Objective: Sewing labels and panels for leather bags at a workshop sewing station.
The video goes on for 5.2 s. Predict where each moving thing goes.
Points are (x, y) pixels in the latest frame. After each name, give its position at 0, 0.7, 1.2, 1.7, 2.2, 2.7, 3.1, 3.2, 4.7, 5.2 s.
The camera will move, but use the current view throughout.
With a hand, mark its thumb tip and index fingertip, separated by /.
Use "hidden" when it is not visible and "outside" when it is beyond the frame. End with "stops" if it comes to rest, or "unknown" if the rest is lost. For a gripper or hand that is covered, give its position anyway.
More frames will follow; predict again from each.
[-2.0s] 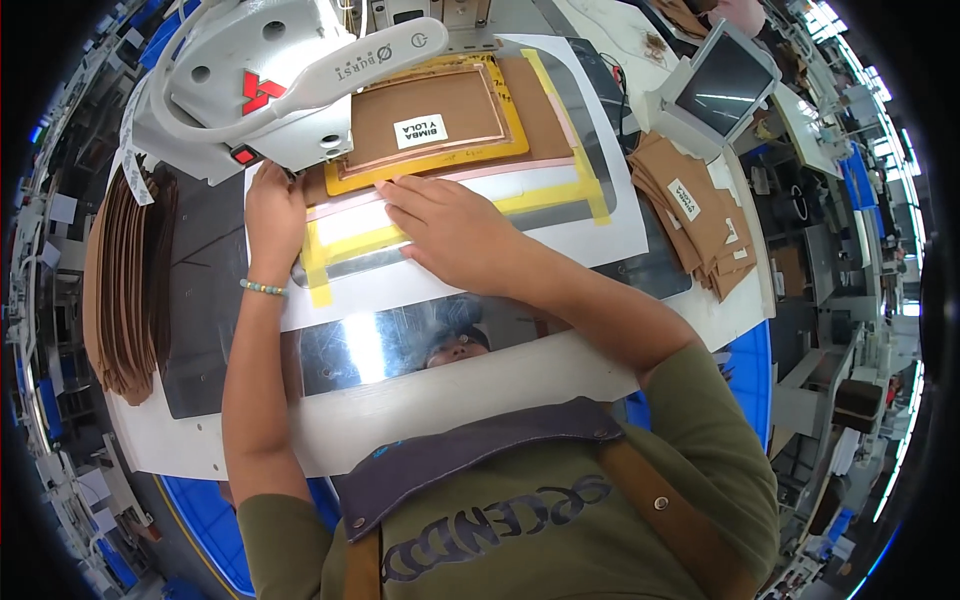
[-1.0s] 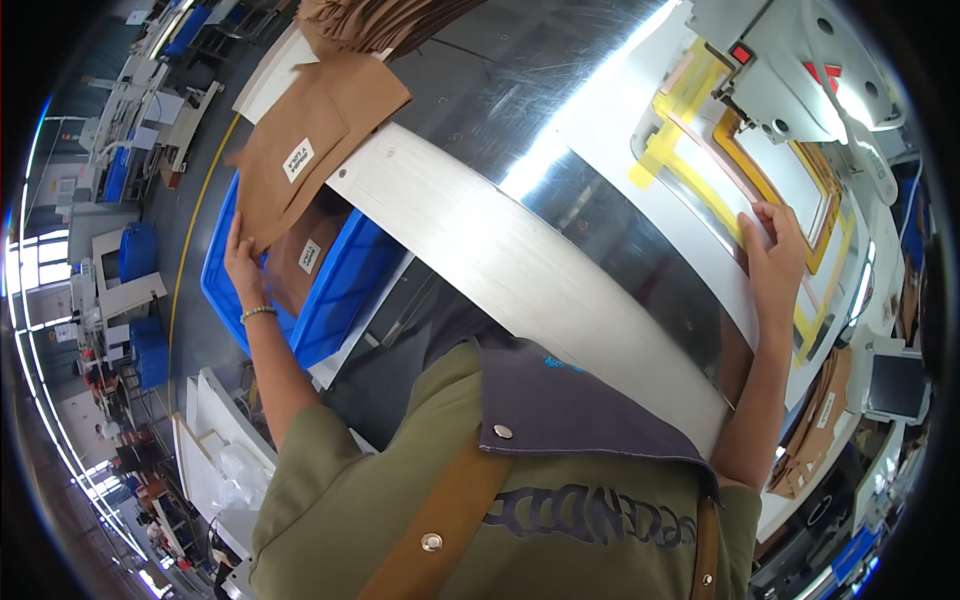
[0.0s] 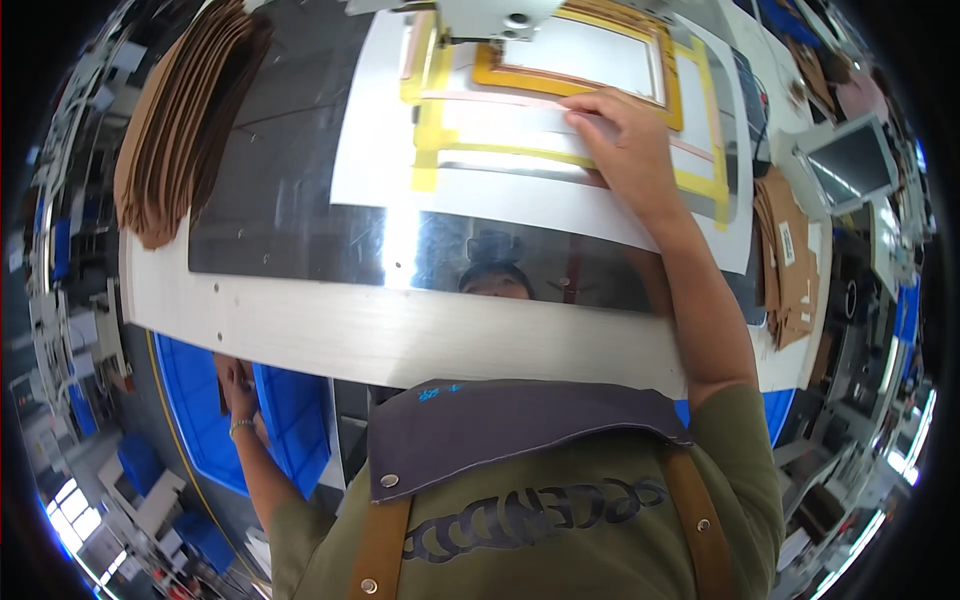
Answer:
left hand: (252, 379)/(232, 352) (439, 138)/(449, 100) (493, 143)/(473, 96) (487, 140)/(474, 91) (483, 133)/(475, 82) (480, 132)/(476, 80) (480, 128)/(474, 79) (480, 128)/(474, 80) (169, 100)/(172, 98) (147, 101)/(151, 103)
right hand: (576, 116)/(577, 107) (607, 67)/(607, 67) (569, 72)/(568, 71) (567, 75)/(564, 73) (629, 54)/(626, 51) (647, 102)/(644, 102) (661, 101)/(650, 102) (669, 103)/(655, 104) (670, 80)/(652, 74) (665, 85)/(646, 80)

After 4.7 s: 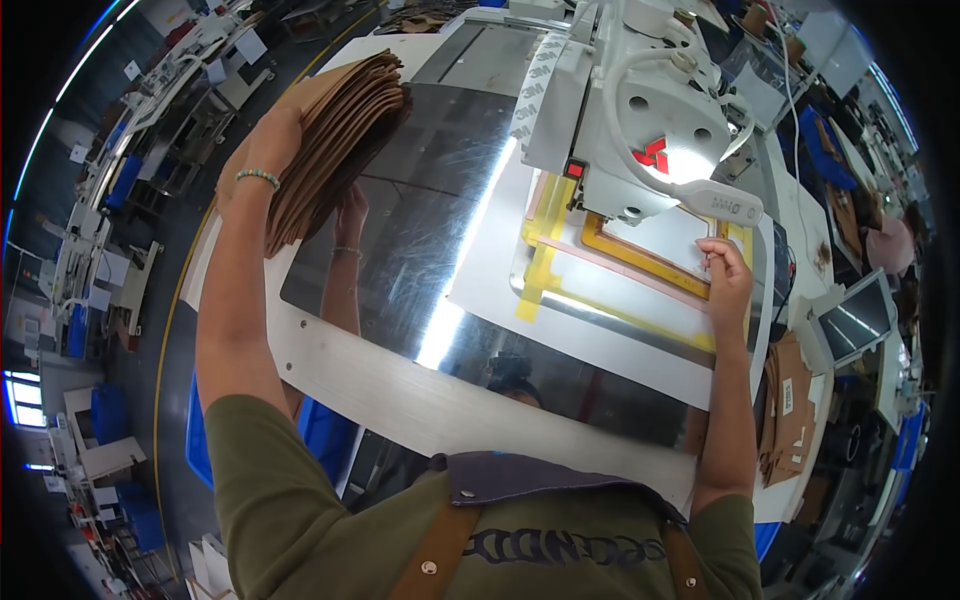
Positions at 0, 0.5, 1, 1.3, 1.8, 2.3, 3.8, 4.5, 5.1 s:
large brown fabric panel: (307, 97) (302, 92) (422, 213) (433, 227) (523, 218) (670, 241) (689, 250) (709, 259) (709, 259)
small brown pocket piece with white label: (786, 396) (786, 396) (786, 396) (786, 396) (786, 396) (786, 396) (786, 396) (777, 388) (672, 230)
left hand: (294, 122)/(296, 121) (274, 110)/(275, 114) (385, 289)/(398, 272) (343, 314)/(345, 303) (376, 249)/(389, 231) (539, 246)/(567, 238) (518, 254)/(538, 227) (511, 248)/(535, 218) (538, 220)/(547, 188)
right hand: (714, 252)/(702, 246) (710, 257)/(697, 252) (592, 295)/(585, 283) (540, 269)/(531, 256) (608, 285)/(610, 285) (732, 326)/(734, 314) (711, 341)/(724, 312) (783, 386)/(784, 389) (680, 221)/(674, 219)

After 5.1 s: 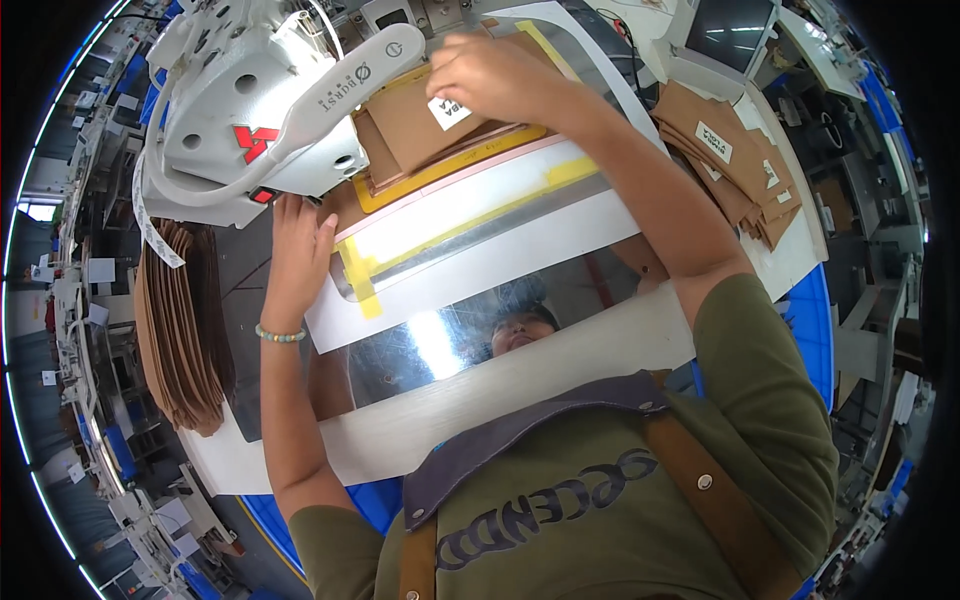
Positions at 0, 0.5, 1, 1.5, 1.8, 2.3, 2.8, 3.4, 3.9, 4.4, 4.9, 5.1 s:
small brown pocket piece with white label: (438, 111) (429, 123) (422, 127) (429, 125) (439, 119) (440, 119) (441, 118) (441, 120) (443, 121) (437, 120) stops
left hand: (332, 219)/(317, 187) (354, 189)/(358, 156) (354, 179)/(370, 142) (352, 164)/(363, 131) (354, 173)/(357, 131) (362, 165)/(366, 130) (364, 166)/(376, 140) (363, 158)/(371, 126) (351, 165)/(353, 135) (349, 174)/(363, 155) (353, 155)/(357, 132) (351, 156)/(354, 127)
right hand: (440, 95)/(437, 97) (433, 118)/(427, 115) (417, 124)/(415, 122) (420, 161)/(385, 177) (416, 165)/(378, 180) (406, 175)/(376, 181) (410, 165)/(392, 156) (409, 172)/(384, 184) stops

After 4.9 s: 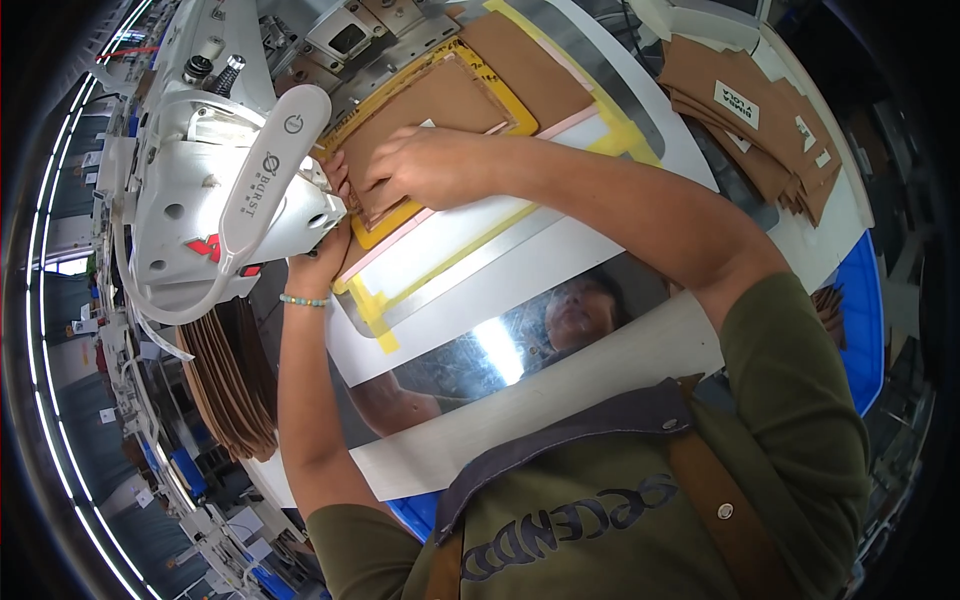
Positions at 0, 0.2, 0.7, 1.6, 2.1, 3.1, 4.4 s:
small brown pocket piece with white label: (420, 130) (419, 133) (419, 129) (428, 153) (444, 187) (344, 289) (344, 289)
left hand: (345, 188)/(343, 163) (344, 189)/(340, 159) (344, 191)/(349, 153) (333, 220)/(335, 184) (321, 274)/(323, 254) (437, 263)/(437, 217) (449, 253)/(431, 207)
right hand: (404, 196)/(377, 215) (407, 196)/(379, 216) (409, 180)/(379, 203) (393, 170)/(369, 177) (411, 190)/(390, 207) (541, 152)/(502, 136) (538, 149)/(508, 138)

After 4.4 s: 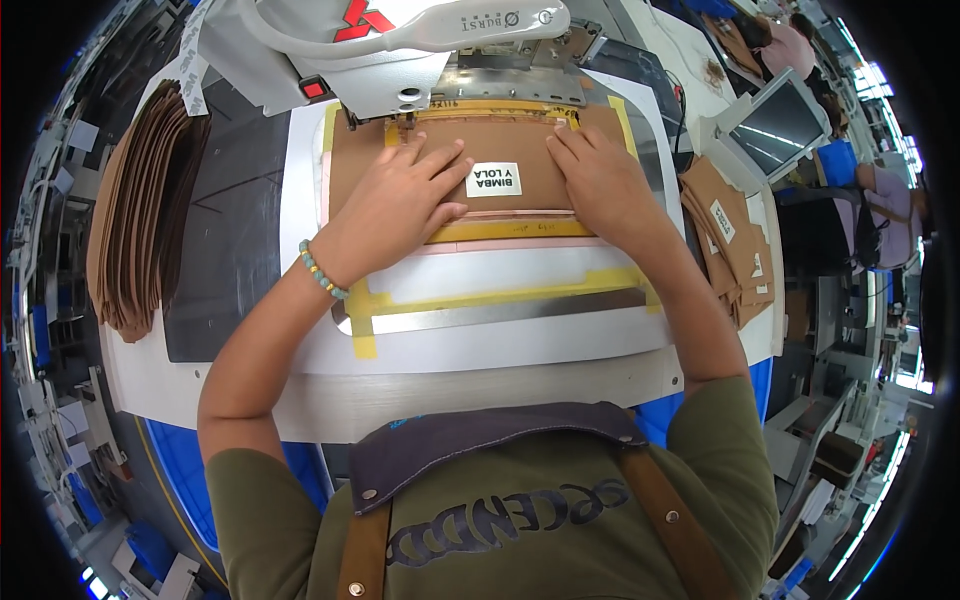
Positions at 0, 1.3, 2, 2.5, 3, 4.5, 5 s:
left hand: (457, 206)/(466, 160) (443, 194)/(448, 158) (410, 179)/(421, 146) (350, 196)/(366, 164) (379, 256)/(405, 209) (379, 156)/(390, 131) (234, 168)/(227, 141)
right hand: (574, 170)/(559, 148) (490, 173)/(481, 156) (475, 184)/(457, 160) (454, 225)/(430, 205) (446, 246)/(412, 221) (484, 149)/(472, 136) (466, 166)/(454, 154)

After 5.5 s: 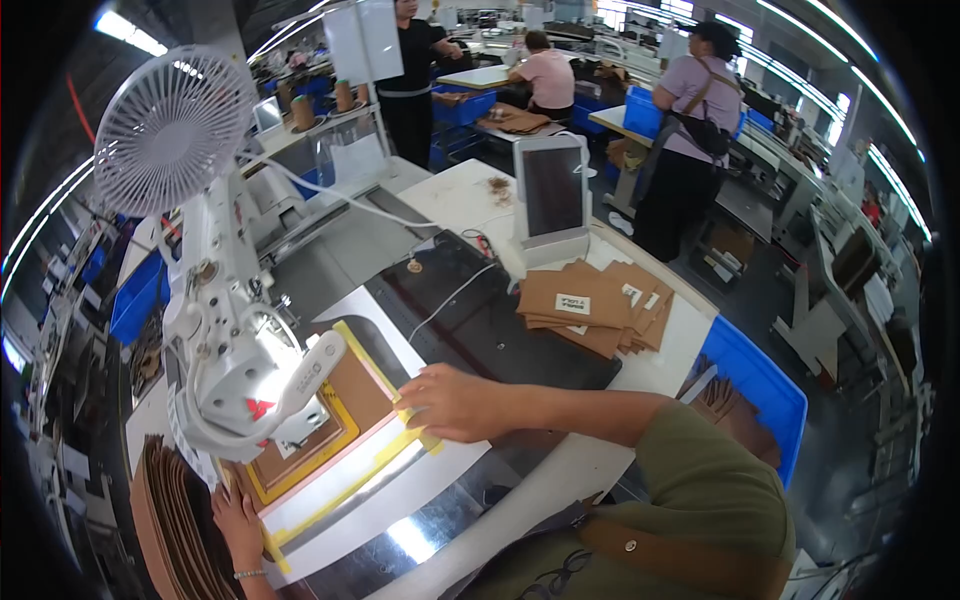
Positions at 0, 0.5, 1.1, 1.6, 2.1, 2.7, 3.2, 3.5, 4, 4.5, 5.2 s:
large brown fabric panel: (312, 423) (348, 387) (362, 376) (282, 442) (244, 537) outside outside hidden hidden hidden hidden
small brown pocket piece with white label: (300, 439) (340, 395) (354, 381) (289, 445) (250, 553) outside outside hidden hidden hidden hidden
left hand: (246, 501)/(231, 482) (285, 462)/(277, 444) (277, 452)/(279, 449) (213, 449)/(207, 439) outside/(185, 598) outside outside (333, 516)/(318, 494) (362, 464)/(352, 452) (356, 461)/(352, 458) (368, 463)/(361, 453)
right hand: (424, 437)/(410, 431) (393, 476)/(377, 466) (397, 473)/(385, 460) (376, 462)/(376, 446) (396, 438)/(387, 418) (397, 427)/(386, 415) (397, 428)/(384, 412) (393, 452)/(386, 435) (389, 448)/(385, 432) (372, 449)/(369, 433) (378, 452)/(373, 449)

